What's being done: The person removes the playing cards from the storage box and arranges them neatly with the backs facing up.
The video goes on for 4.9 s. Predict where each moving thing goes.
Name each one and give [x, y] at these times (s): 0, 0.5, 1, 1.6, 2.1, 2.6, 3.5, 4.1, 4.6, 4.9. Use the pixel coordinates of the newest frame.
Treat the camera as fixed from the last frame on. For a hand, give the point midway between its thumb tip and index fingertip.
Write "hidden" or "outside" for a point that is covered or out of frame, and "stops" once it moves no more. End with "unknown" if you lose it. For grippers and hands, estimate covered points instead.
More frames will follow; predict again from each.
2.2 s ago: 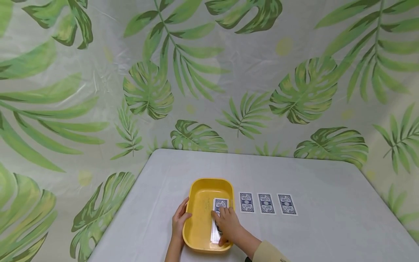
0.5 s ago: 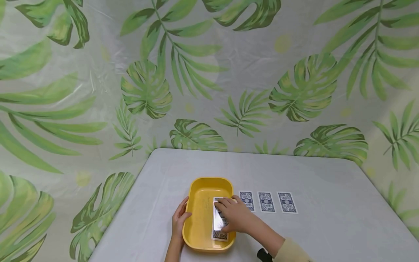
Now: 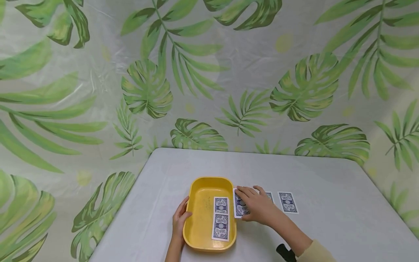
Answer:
blue-backed playing card: [243, 203] [271, 200] [294, 201] [310, 204] [307, 198] stops
right hand: [240, 203] [268, 200] [290, 202] [307, 204] [306, 203] [305, 204] [305, 205] [282, 193] [251, 198] [241, 202]

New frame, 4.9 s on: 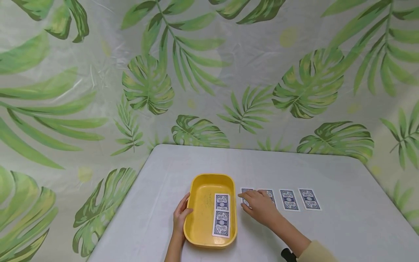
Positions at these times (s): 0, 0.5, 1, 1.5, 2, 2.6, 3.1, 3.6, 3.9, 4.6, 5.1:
right hand: [242, 199] [230, 205] [225, 211] [222, 217] [222, 222] [221, 222] [220, 222] [220, 222] [220, 222] [220, 227] [218, 229]

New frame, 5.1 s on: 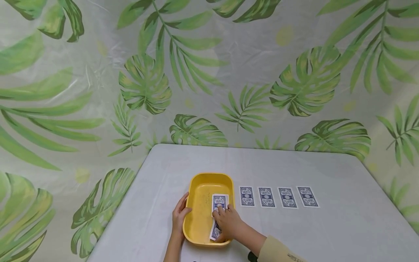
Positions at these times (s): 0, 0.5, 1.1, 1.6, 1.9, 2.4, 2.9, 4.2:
blue-backed playing card: [219, 228] [220, 226] [223, 220] [229, 208] [239, 204] [253, 202] [266, 202] [302, 206]
right hand: [217, 228] [217, 225] [220, 218] [226, 208] [235, 204] [250, 203] [262, 203] [297, 207]

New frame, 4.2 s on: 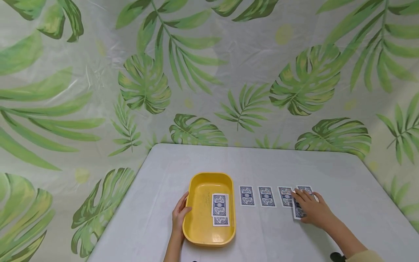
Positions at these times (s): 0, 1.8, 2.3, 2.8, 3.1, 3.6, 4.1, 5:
blue-backed playing card: [302, 205] [327, 195] stops
right hand: [297, 206] [323, 197] [319, 196] [292, 184] [275, 184] [247, 186] [228, 195] [218, 207]

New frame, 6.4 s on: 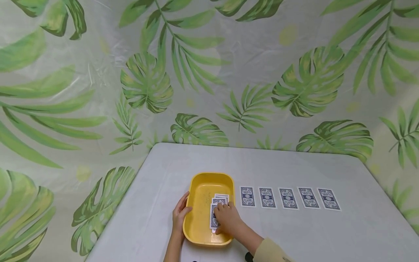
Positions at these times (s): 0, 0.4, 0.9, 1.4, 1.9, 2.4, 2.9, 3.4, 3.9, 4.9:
blue-backed playing card: [219, 216] [218, 220] [218, 221] [218, 222] [218, 222] [218, 222] [217, 224] [218, 224] [216, 222] [248, 209]
right hand: [219, 221] [218, 222] [218, 224] [218, 223] [219, 223] [217, 223] [215, 224] [215, 223] [212, 221] [244, 210]

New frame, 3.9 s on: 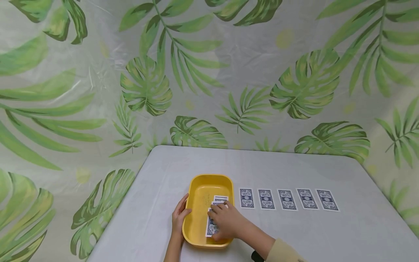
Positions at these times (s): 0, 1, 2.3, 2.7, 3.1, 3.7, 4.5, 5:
blue-backed playing card: [215, 223] [247, 210] [251, 226] stops
right hand: [211, 223] [244, 211] [247, 228] [246, 228] [245, 227] [242, 205] [219, 205] [215, 212]

